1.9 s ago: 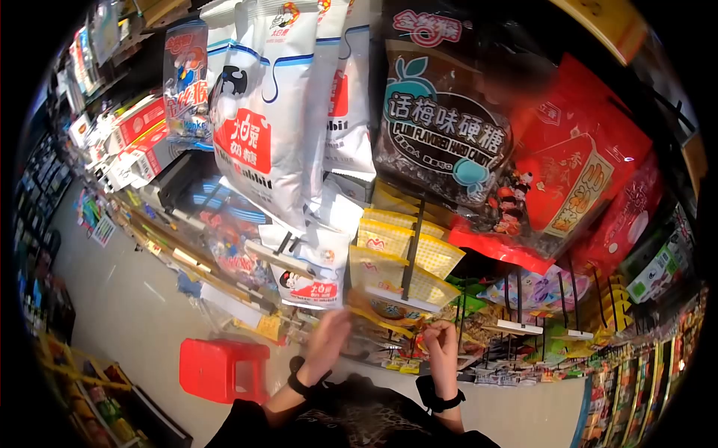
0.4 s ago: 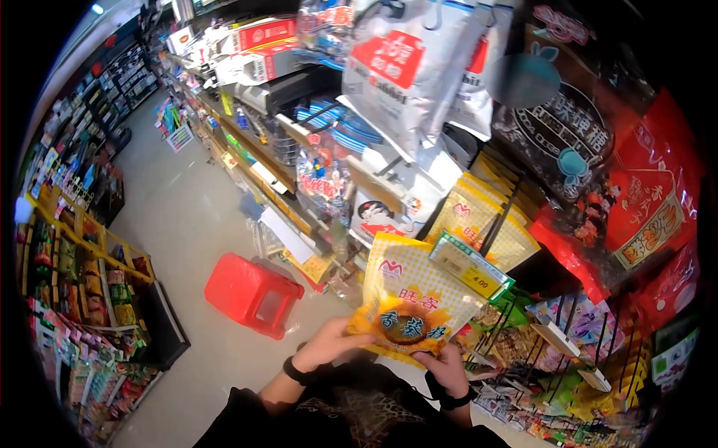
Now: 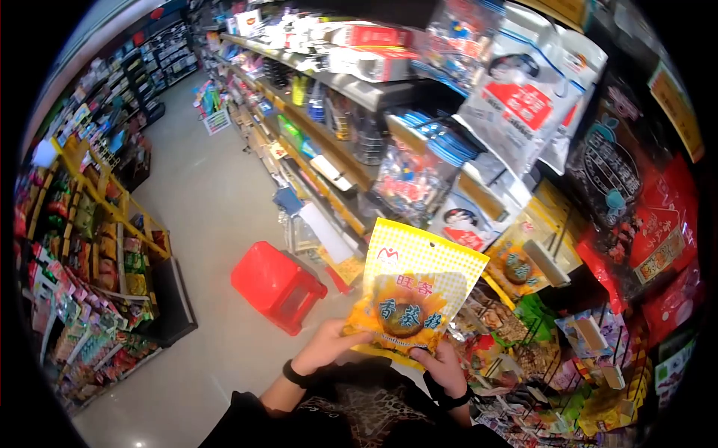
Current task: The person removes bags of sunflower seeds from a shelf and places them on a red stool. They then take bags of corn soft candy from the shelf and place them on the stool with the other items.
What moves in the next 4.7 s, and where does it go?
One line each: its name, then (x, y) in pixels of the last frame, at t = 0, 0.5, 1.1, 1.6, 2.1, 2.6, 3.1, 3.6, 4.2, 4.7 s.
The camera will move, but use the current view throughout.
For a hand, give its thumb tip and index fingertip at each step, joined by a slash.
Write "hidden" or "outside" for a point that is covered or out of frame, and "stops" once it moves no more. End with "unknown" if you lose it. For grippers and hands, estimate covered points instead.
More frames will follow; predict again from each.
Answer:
yellow sunflower seed bag: (415, 291) (253, 307) (199, 318) (209, 288) (252, 289) (247, 277) stops
left hand: (368, 337)/(374, 328) (225, 358)/(230, 350) (188, 362)/(197, 358) (192, 311)/(198, 308) (241, 298)/(245, 297) (241, 298)/(242, 297) (231, 324)/(234, 320) (219, 338)/(225, 331) (311, 318)/(321, 310) (439, 302)/(446, 290)
right hand: (409, 353)/(408, 342) (258, 362)/(258, 351) (200, 346)/(207, 344) (212, 297)/(221, 297) (260, 282)/(264, 282) (261, 275)/(262, 270) (264, 305)/(267, 308) (284, 331)/(284, 330) (388, 336)/(383, 331) (516, 324)/(514, 320)

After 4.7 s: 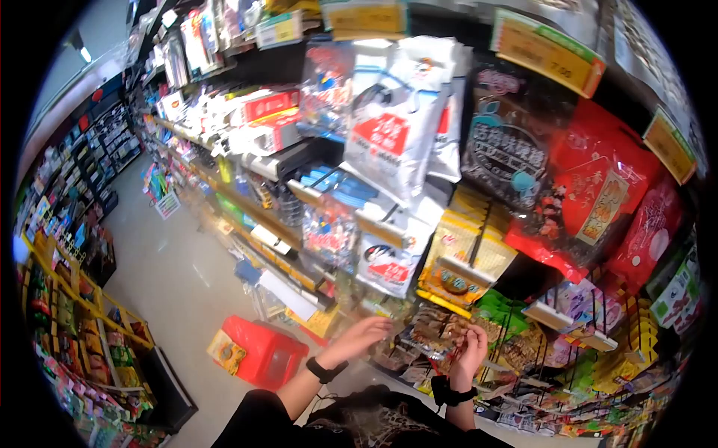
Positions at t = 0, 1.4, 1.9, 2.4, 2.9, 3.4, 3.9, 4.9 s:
yellow sunflower seed bag: (462, 267) (441, 306) (327, 330) (207, 381) (178, 395) (171, 365) (217, 361) (234, 340)
left hand: (384, 334)/(390, 320) (400, 343)/(403, 331) (297, 384)/(300, 369) (212, 431)/(211, 416) (182, 435)/(184, 428) (169, 394)/(179, 394) (212, 370)/(215, 370) (242, 387)/(245, 386)
right hand: (473, 331)/(471, 327) (419, 368)/(416, 348) (333, 389)/(334, 371) (221, 422)/(219, 409) (199, 427)/(198, 419) (175, 385)/(182, 383) (223, 355)/(228, 351) (256, 346)/(258, 343)

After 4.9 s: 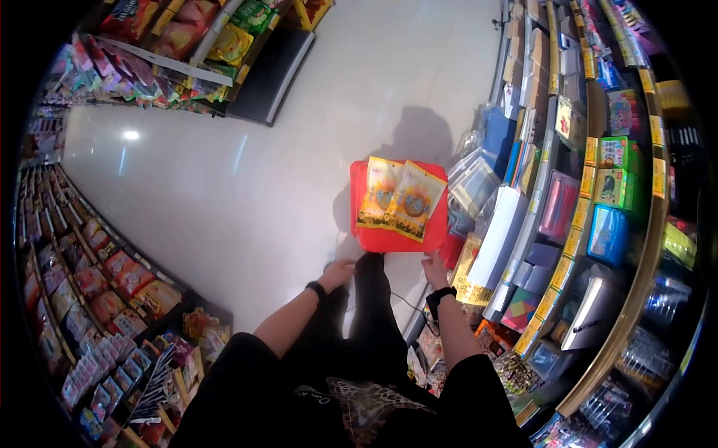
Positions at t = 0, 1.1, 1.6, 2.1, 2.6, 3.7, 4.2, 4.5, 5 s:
left hand: (352, 270)/(354, 261) (312, 376)/(320, 365) (425, 438)/(437, 429) outside outside outside outside outside outside
right hand: (422, 259)/(426, 252) (422, 391)/(423, 382) outside outside outside outside outside outside outside

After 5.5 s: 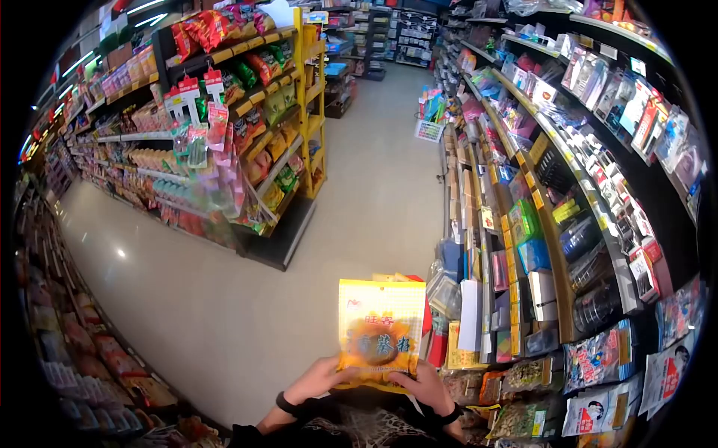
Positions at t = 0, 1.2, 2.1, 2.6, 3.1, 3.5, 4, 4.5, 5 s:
yellow sunflower seed bag: (380, 334) (389, 297) stops
left hand: (356, 372)/(358, 367) (384, 302)/(382, 300) (366, 311)/(366, 309) (368, 357)/(373, 350) (413, 396)/(418, 387) (491, 430)/(496, 423) outside outside/(596, 424) outside
right hand: (393, 375)/(394, 365) (406, 301)/(406, 301) (411, 322)/(407, 322) (418, 372)/(416, 368) (459, 406)/(458, 400) (514, 445)/(513, 440) outside outside outside

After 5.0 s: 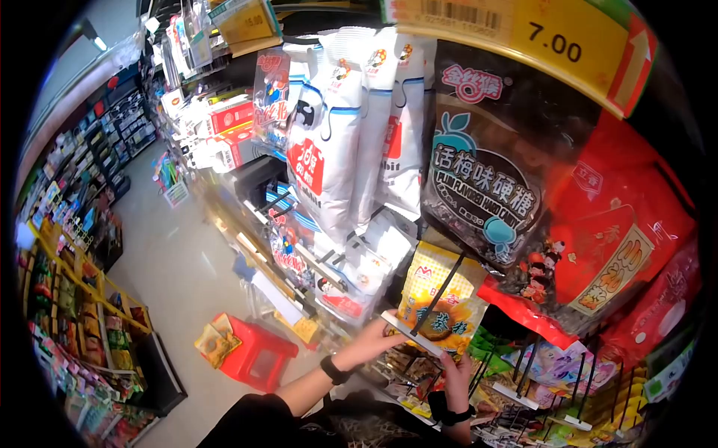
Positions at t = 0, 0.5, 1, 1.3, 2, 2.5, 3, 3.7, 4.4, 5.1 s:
yellow sunflower seed bag: (440, 305) (424, 324) (396, 353) (350, 358) (201, 376) (150, 388) (144, 366) (178, 334) (217, 345) (217, 342)
left hand: (408, 337)/(408, 318) (385, 362)/(385, 343) (352, 390)/(356, 364) (313, 401)/(317, 374) (185, 415)/(183, 394) (152, 424)/(146, 410) (140, 402)/(135, 388) (171, 356)/(172, 353) (211, 353)/(213, 355) (212, 395)/(206, 398)
right hand: (442, 353)/(444, 343) (416, 380)/(417, 369) (385, 406)/(390, 376) (349, 413)/(354, 386) (208, 422)/(202, 395) (160, 419)/(151, 404) (154, 390)/(151, 378) (176, 343)/(180, 342) (224, 340)/(227, 339) (222, 351)/(227, 357)

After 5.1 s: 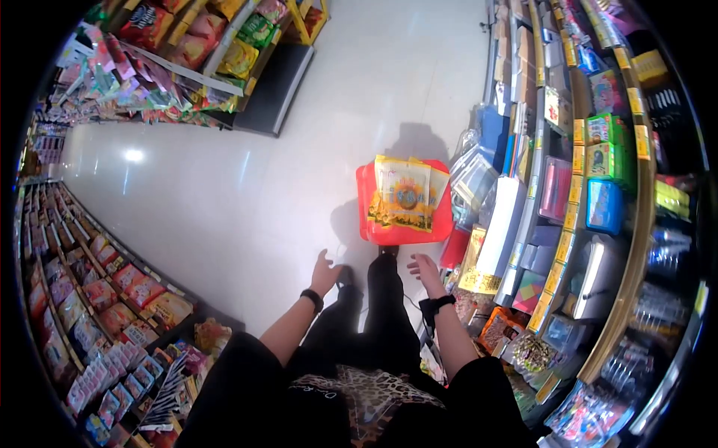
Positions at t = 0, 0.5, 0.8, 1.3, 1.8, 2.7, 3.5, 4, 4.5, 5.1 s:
left hand: (340, 266)/(324, 249) (285, 317)/(290, 301) (273, 354)/(281, 335) (388, 407)/(399, 393) outside/(473, 439) outside outside outside outside outside
right hand: (418, 253)/(411, 256) (401, 326)/(392, 320) (407, 362)/(402, 354) (453, 423)/(451, 413) outside outside outside outside outside outside

